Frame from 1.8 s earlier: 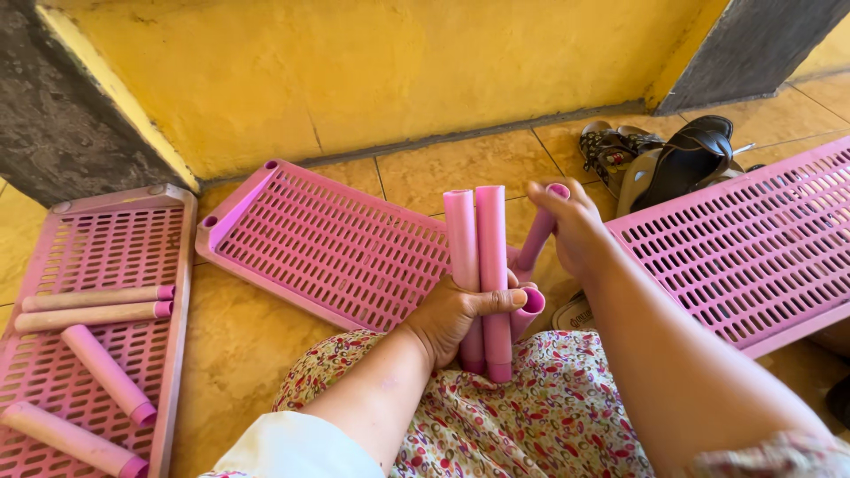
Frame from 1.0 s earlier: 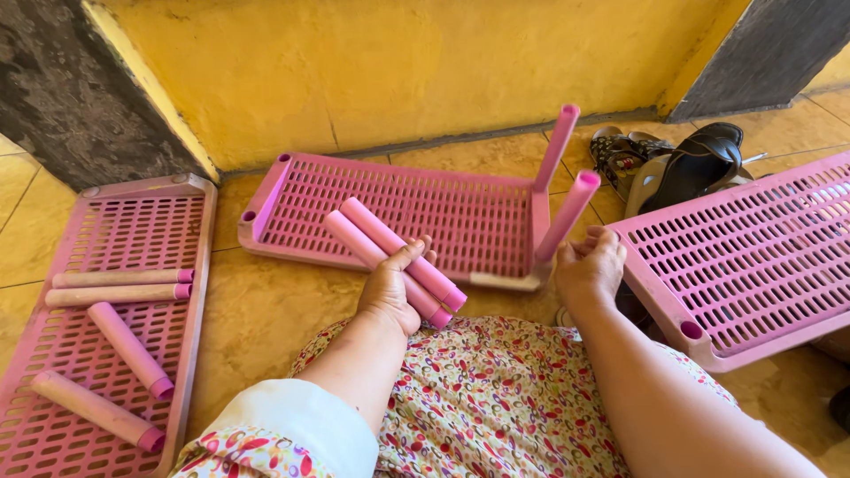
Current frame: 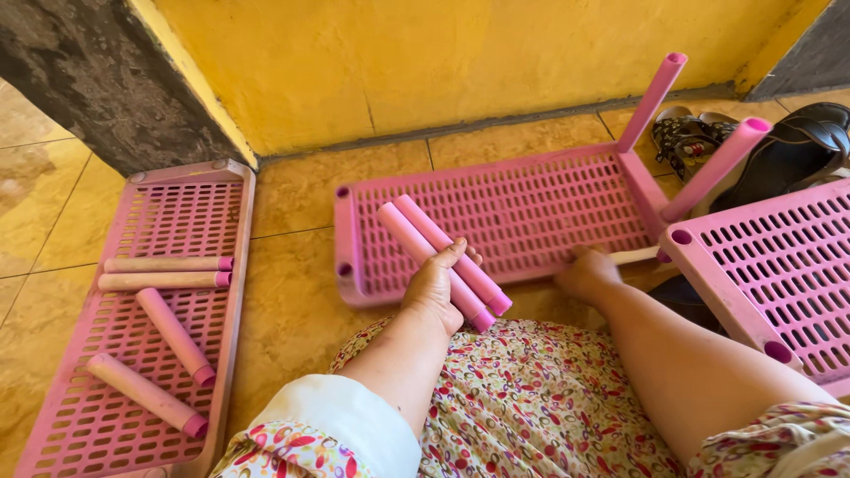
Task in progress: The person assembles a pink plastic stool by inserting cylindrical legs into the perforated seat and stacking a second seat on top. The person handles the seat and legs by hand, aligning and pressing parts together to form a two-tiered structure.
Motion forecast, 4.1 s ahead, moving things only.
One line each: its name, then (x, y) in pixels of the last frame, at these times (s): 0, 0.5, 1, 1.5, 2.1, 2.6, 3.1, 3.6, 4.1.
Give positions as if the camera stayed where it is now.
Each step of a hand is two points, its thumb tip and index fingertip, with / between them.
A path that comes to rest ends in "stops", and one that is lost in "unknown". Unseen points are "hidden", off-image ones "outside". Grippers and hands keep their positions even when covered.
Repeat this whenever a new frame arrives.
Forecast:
pink perforated tray with taped corner: (498, 223) (514, 234) (534, 204) (539, 213) (533, 216) (539, 215) (557, 217) (540, 223) (540, 223)
pink plastic tube leg: (453, 255) (448, 256) (446, 254) (458, 253) (545, 238) (484, 267) (463, 272) (462, 272) (459, 296)
pink plastic tube leg: (436, 267) (433, 268) (430, 267) (440, 263) (380, 268) (379, 263) (413, 221) (405, 278) (413, 287)
left hand: (461, 241)/(463, 248) (456, 245)/(454, 247) (456, 244)/(450, 244) (465, 247)/(465, 248) (380, 241)/(402, 248) (382, 236)/(395, 244) (444, 214)/(447, 222) (420, 265)/(432, 263) (434, 268)/(442, 271)
right hand: (560, 269)/(569, 254) (453, 309)/(443, 296) (511, 280)/(518, 272) (502, 274)/(514, 259) (506, 255)/(507, 247) (457, 309)/(461, 297) (445, 318)/(451, 292) (453, 299)/(449, 281) (427, 265)/(456, 279)

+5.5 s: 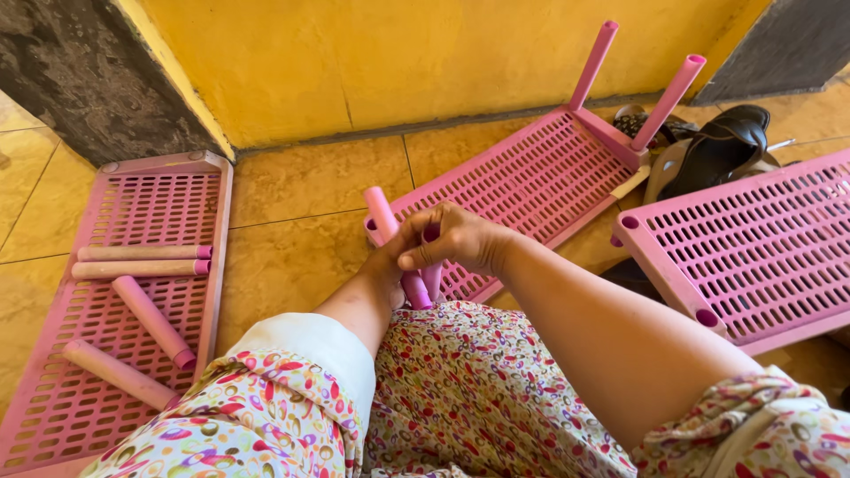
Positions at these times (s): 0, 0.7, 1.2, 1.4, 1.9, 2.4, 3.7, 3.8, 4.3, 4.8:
pink plastic tube leg: (432, 266) (433, 270) (439, 261) (439, 259) (441, 256) (461, 277) (467, 288) stops
pink plastic tube leg: (397, 247) (379, 228) (368, 203) (369, 201) (364, 212) (369, 224) (384, 217) (369, 213) hidden hidden
left hand: (418, 229)/(428, 236) (404, 216)/(404, 221) (404, 211)/(396, 206) (403, 213)/(397, 209) (401, 211)/(384, 213) (402, 211)/(384, 211) (376, 245)/(381, 223) (386, 240)/(382, 226) (400, 231)/(382, 219) (398, 223)/(385, 217)
right hand: (402, 258)/(400, 255) (395, 224)/(407, 242) (410, 228)/(409, 234) (420, 218)/(409, 221) (418, 229)/(422, 223) (444, 288)/(446, 279) (410, 225)/(420, 218) (393, 234)/(398, 222) (357, 229)/(364, 215) (356, 213)/(370, 208)

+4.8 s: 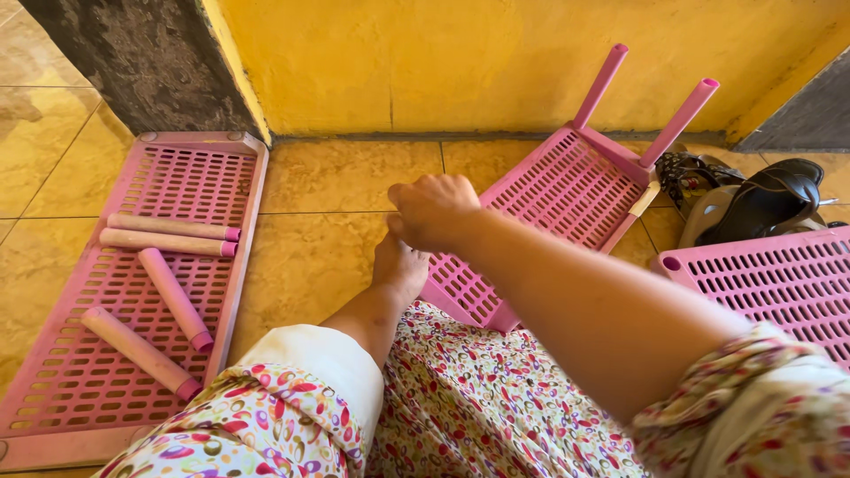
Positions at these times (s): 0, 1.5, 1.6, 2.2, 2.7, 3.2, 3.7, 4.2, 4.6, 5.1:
pink perforated tray with taped corner: (542, 219) (557, 214) (562, 215) (565, 216) (574, 225) (504, 214) (482, 212) (465, 230) (460, 226) (454, 229)
pink perforated tray: (781, 289) (781, 289) (781, 289) (781, 289) (781, 289) (781, 289) (781, 289) (781, 289) (781, 289) outside
pink plastic tube leg: (505, 316) (505, 316) (505, 316) (505, 316) (539, 292) (376, 226) (310, 200) stops
pink plastic tube leg: hidden hidden hidden (418, 213) (339, 128) stops
left hand: (431, 229)/(417, 221) (433, 235)/(414, 229) (434, 236)/(413, 219) (449, 254)/(405, 217) (532, 300)/(527, 290) (388, 229)/(355, 225) (441, 256)/(417, 232) (475, 272)/(465, 255) (571, 262)/(570, 255) (781, 313)/(767, 315)
right hand: (393, 214)/(407, 211) (394, 212)/(411, 209) (395, 203)/(408, 200) (432, 191)/(441, 177) (544, 298)/(543, 298) (545, 259)/(554, 240) (527, 263)/(523, 258) (536, 272)/(535, 274) (559, 263)/(553, 261) (825, 322)/outside

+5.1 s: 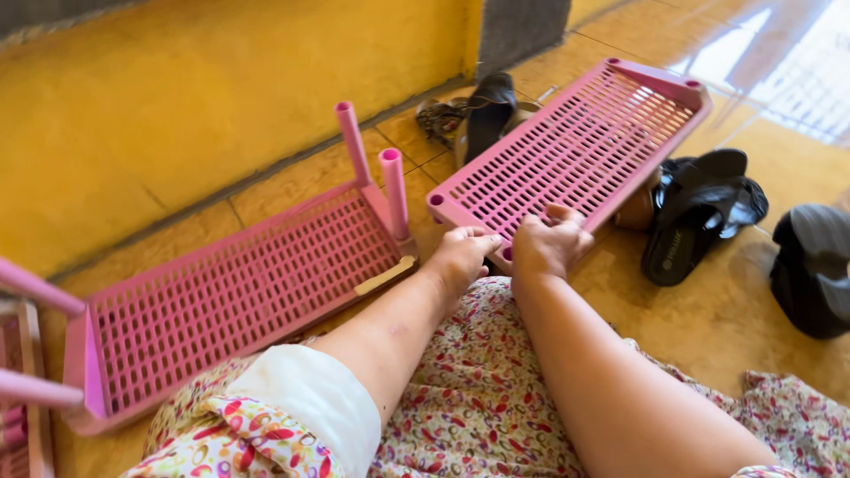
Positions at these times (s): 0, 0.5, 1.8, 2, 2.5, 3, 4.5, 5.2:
pink perforated tray: (571, 157) (594, 156) (22, 280) outside outside (29, 235) (18, 260) (27, 260)
left hand: (497, 237)/(499, 238) (497, 237)/(501, 239) outside outside/(69, 323) (43, 337)/(57, 328) (79, 298)/(83, 290) (75, 320)/(73, 314) (175, 277)/(166, 270)
right hand: (535, 221)/(552, 211) (548, 228)/(542, 226) (305, 222)/(305, 218) (217, 244)/(221, 241) (266, 186)/(258, 185) (377, 203)/(389, 183) (386, 199)/(383, 169) (390, 190)/(383, 164)

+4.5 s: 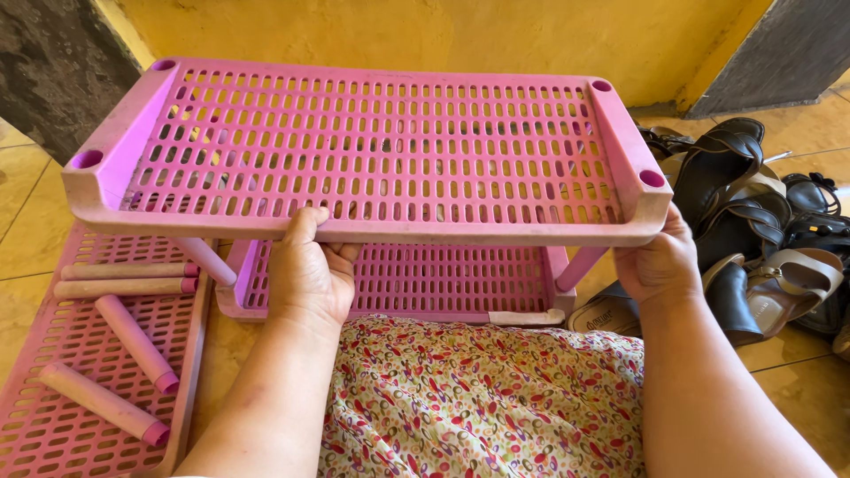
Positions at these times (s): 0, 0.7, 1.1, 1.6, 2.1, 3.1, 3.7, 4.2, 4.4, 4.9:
pink perforated tray: (375, 150) (372, 151) (386, 158) (355, 120) (370, 131) (366, 142) (369, 147) (369, 147) (355, 148) (345, 155)
left hand: (319, 206)/(314, 199) (411, 206)/(400, 195) (411, 204)/(395, 188) (397, 184)/(378, 161) (395, 195)/(380, 177) (385, 205)/(373, 185) (385, 206)/(366, 180) (384, 207)/(367, 187) (383, 209)/(364, 186) (379, 213)/(360, 193)
right hand: (621, 214)/(630, 182) (626, 206)/(628, 176) (608, 218)/(614, 181) (589, 223)/(597, 201) (633, 195)/(614, 171) (568, 113)/(564, 103) (564, 135)/(565, 124) (644, 138)/(598, 158) (633, 164)/(585, 164) (611, 183)/(595, 192)

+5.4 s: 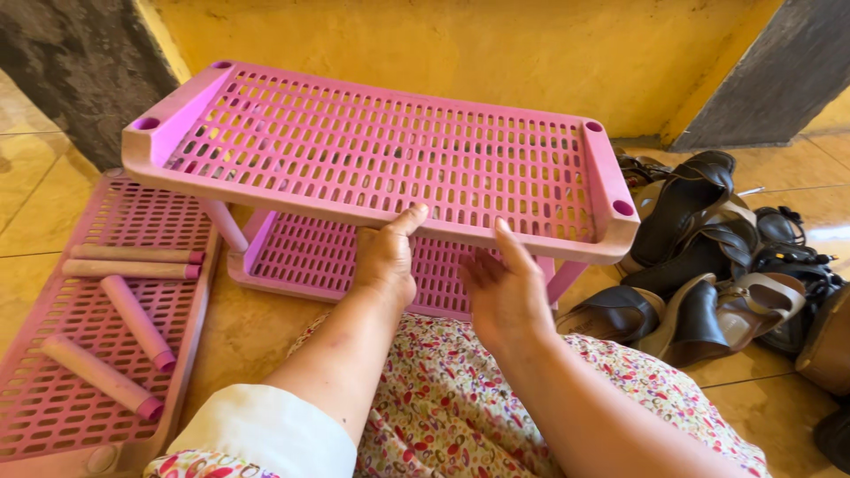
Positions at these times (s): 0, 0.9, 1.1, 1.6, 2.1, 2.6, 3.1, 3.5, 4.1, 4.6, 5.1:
pink perforated tray: (392, 154) (452, 159) (444, 161) (469, 171) (471, 173) (460, 176) (472, 180) (474, 176) (476, 172) (482, 181) (484, 180)
pink plastic tube leg: (223, 223) (223, 223) (223, 223) (307, 265) (321, 285) (321, 294) (327, 299) (327, 300) (347, 311) (338, 321) (335, 313)
left hand: (421, 207)/(398, 209) (327, 212)/(327, 205) (326, 213)/(327, 205) (345, 265)/(337, 236) (292, 267)/(306, 243) (290, 261)/(286, 241) (300, 273)/(294, 248) (254, 228)/(293, 226) (277, 225)/(309, 220) (270, 185)/(298, 215) (274, 183)/(304, 210)
right hand: (507, 229)/(500, 231) (575, 188)/(572, 187) (509, 199)/(500, 197) (446, 223)/(445, 227) (442, 230)/(442, 232) (430, 240)/(427, 243) (437, 248)/(433, 252) (344, 291)/(338, 277) (331, 297)/(323, 284) (340, 302)/(329, 290) (337, 290)/(322, 282)

